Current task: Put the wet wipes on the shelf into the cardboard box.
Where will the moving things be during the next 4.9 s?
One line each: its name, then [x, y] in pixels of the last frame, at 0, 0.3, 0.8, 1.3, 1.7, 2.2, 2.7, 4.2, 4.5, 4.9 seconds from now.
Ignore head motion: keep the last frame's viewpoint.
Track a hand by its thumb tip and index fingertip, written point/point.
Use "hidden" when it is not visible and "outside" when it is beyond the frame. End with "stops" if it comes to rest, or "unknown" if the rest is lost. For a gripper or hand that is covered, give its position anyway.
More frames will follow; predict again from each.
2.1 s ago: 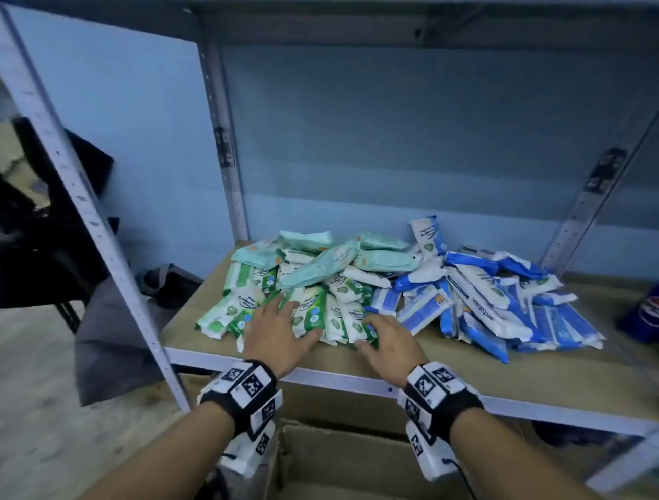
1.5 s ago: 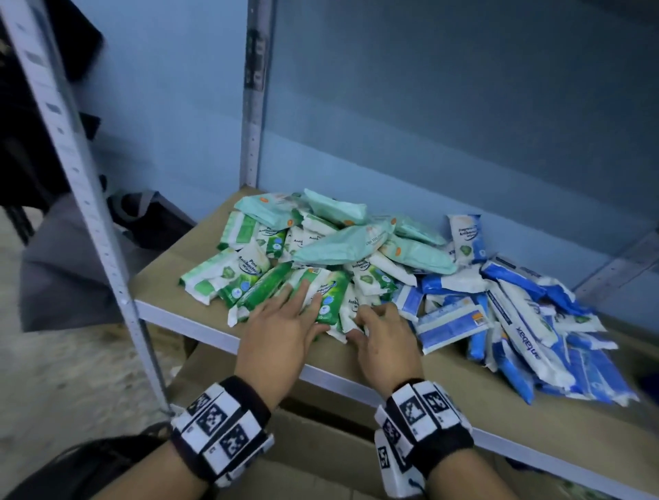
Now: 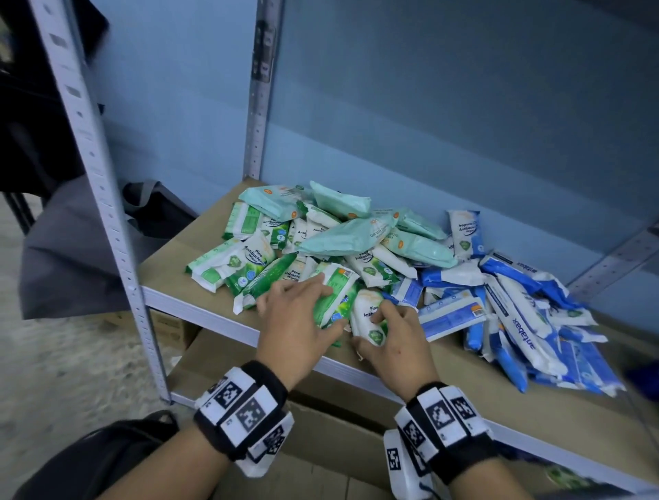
small green and white wipe packs: [335, 294] [341, 295] [356, 314] [365, 429] outside outside outside hidden hidden hidden
small white and green wipe packs: [370, 315] [376, 320] [393, 333] [430, 430] outside outside outside hidden hidden hidden
small blue and white wipe packs: [451, 314] [451, 314] [451, 314] [451, 314] [451, 314] [451, 314] [451, 314] [451, 314] [460, 313] [468, 310]
left hand: [347, 325]/[334, 297] [346, 330]/[339, 304] [343, 345]/[353, 296] [345, 463]/[363, 400] outside/[322, 474] outside/[259, 490] outside [437, 390]/[445, 361] [472, 350]/[462, 306] [498, 338]/[463, 302]
right hand: [354, 340]/[374, 327] [370, 349]/[383, 334] [384, 358]/[396, 342] [423, 466]/[446, 447] outside outside outside [538, 355]/[545, 344] [532, 358]/[532, 348] [539, 372]/[535, 356]

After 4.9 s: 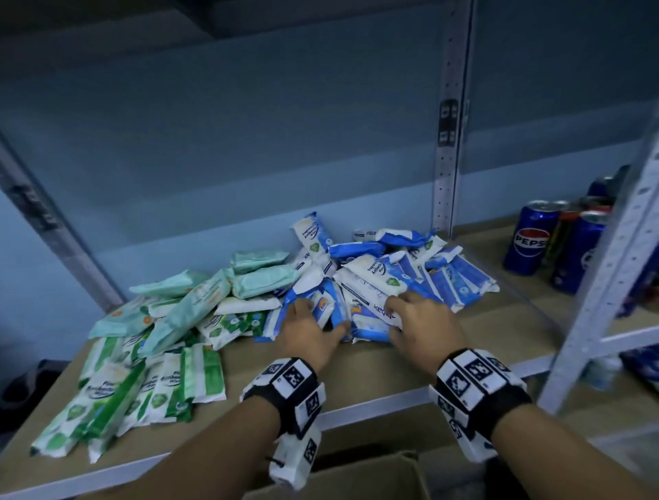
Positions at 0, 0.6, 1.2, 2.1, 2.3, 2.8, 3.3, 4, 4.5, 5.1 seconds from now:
small blue and white wipe packs: [329, 306] [312, 319] [278, 383] [279, 372] [279, 372] [278, 372] [277, 387] outside outside outside
small blue and white wipe packs: [369, 326] [367, 330] [332, 378] [352, 293] [361, 275] [340, 308] [324, 379] outside outside outside
left hand: [350, 319]/[313, 306] [309, 344]/[297, 314] [271, 407]/[269, 360] [276, 401]/[262, 359] [276, 400]/[263, 364] [274, 398]/[262, 363] [272, 423]/[261, 377] outside outside outside
right hand: [394, 326]/[388, 313] [372, 348]/[379, 335] [348, 400]/[339, 366] [356, 307]/[366, 279] [366, 292]/[378, 270] [345, 333]/[352, 302] [334, 404]/[338, 369] outside outside outside

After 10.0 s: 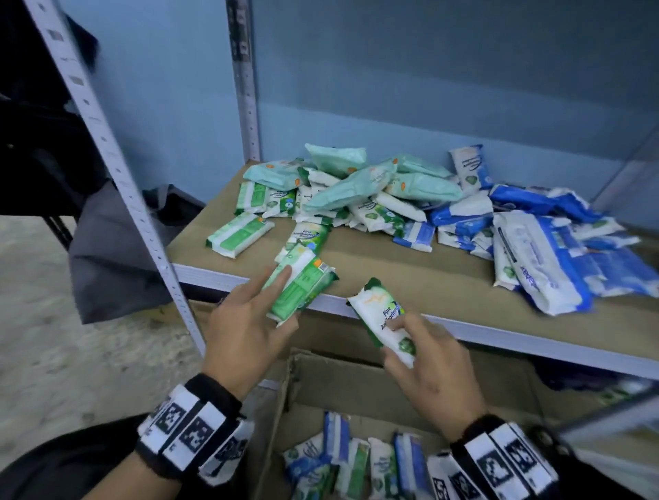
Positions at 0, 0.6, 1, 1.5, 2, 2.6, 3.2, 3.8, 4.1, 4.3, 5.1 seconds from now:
small green and white wipe packs: [300, 282] [351, 455] [344, 498] [343, 453] [307, 424] stops
small white and green wipe packs: [384, 320] [386, 485] outside [406, 474] [417, 454] [427, 445] [428, 455] stops
large mint green wipe pack: [352, 187] [352, 187] [352, 187] [352, 187] [352, 187] [352, 187] [352, 187] [352, 187] [369, 179] [364, 180] [406, 205]
large white and blue Antabax wipe pack: [540, 261] [540, 261] [540, 261] [540, 261] [540, 261] [540, 261] [540, 261] [540, 261] [534, 248] [532, 247] [503, 247]
left hand: [298, 316]/[291, 271] [356, 470]/[351, 433] outside/[335, 478] [347, 457]/[344, 431] [336, 463]/[323, 432] [342, 459]/[333, 429] [377, 418]/[375, 384] [390, 261]/[397, 220] [385, 197]/[363, 156] [377, 193]/[356, 173] [408, 250]/[404, 221]
right hand: [385, 359]/[390, 335] outside/[395, 486] outside [412, 479]/[418, 472] [409, 489]/[418, 455] [414, 469]/[425, 448] [436, 420]/[432, 392] [520, 291]/[523, 268] [518, 285]/[542, 253] [518, 282]/[536, 257] [488, 279]/[509, 255]

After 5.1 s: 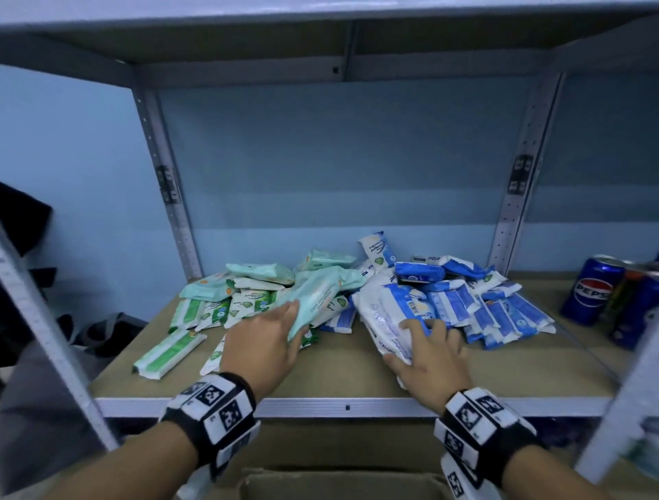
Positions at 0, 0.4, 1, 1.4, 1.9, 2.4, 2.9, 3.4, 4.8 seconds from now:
large mint green wipe pack: [311, 298] [311, 342] [312, 361] [313, 436] outside outside outside outside hidden
large white and blue Antabax wipe pack: [393, 320] [377, 352] [381, 361] [386, 435] outside outside outside outside hidden
large mint green wipe pack: [345, 278] [345, 278] [345, 278] [345, 278] [345, 278] hidden hidden hidden [322, 279]
left hand: [305, 340]/[297, 316] [315, 393]/[305, 356] [318, 402]/[289, 361] outside/[289, 434] outside outside outside outside [278, 283]/[270, 258]
right hand: [383, 352]/[400, 325] [370, 383]/[386, 359] [373, 402]/[389, 373] outside/[400, 420] outside outside outside outside [331, 294]/[333, 269]

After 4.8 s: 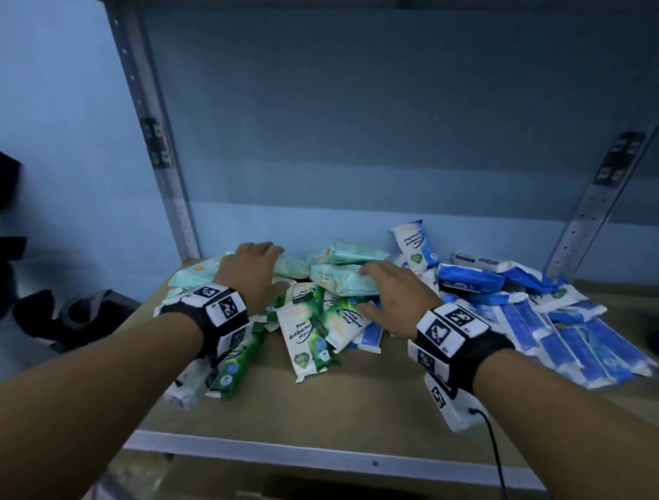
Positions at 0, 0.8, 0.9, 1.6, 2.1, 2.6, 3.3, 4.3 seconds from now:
large mint green wipe pack: [283, 265] [285, 247] [291, 243] [364, 424] [359, 433] [344, 466] outside outside
large mint green wipe pack: [345, 279] [359, 279] [370, 282] [469, 440] [454, 425] [470, 485] outside outside
left hand: [290, 282]/[281, 247] [261, 226]/[278, 215] [265, 214]/[283, 199] [303, 429]/[342, 395] [364, 480]/[311, 428] outside/[299, 416] outside outside
right hand: [359, 305]/[362, 270] [406, 285]/[380, 269] [428, 292]/[399, 267] [500, 488]/[480, 429] [430, 449]/[468, 418] outside/[492, 444] outside outside

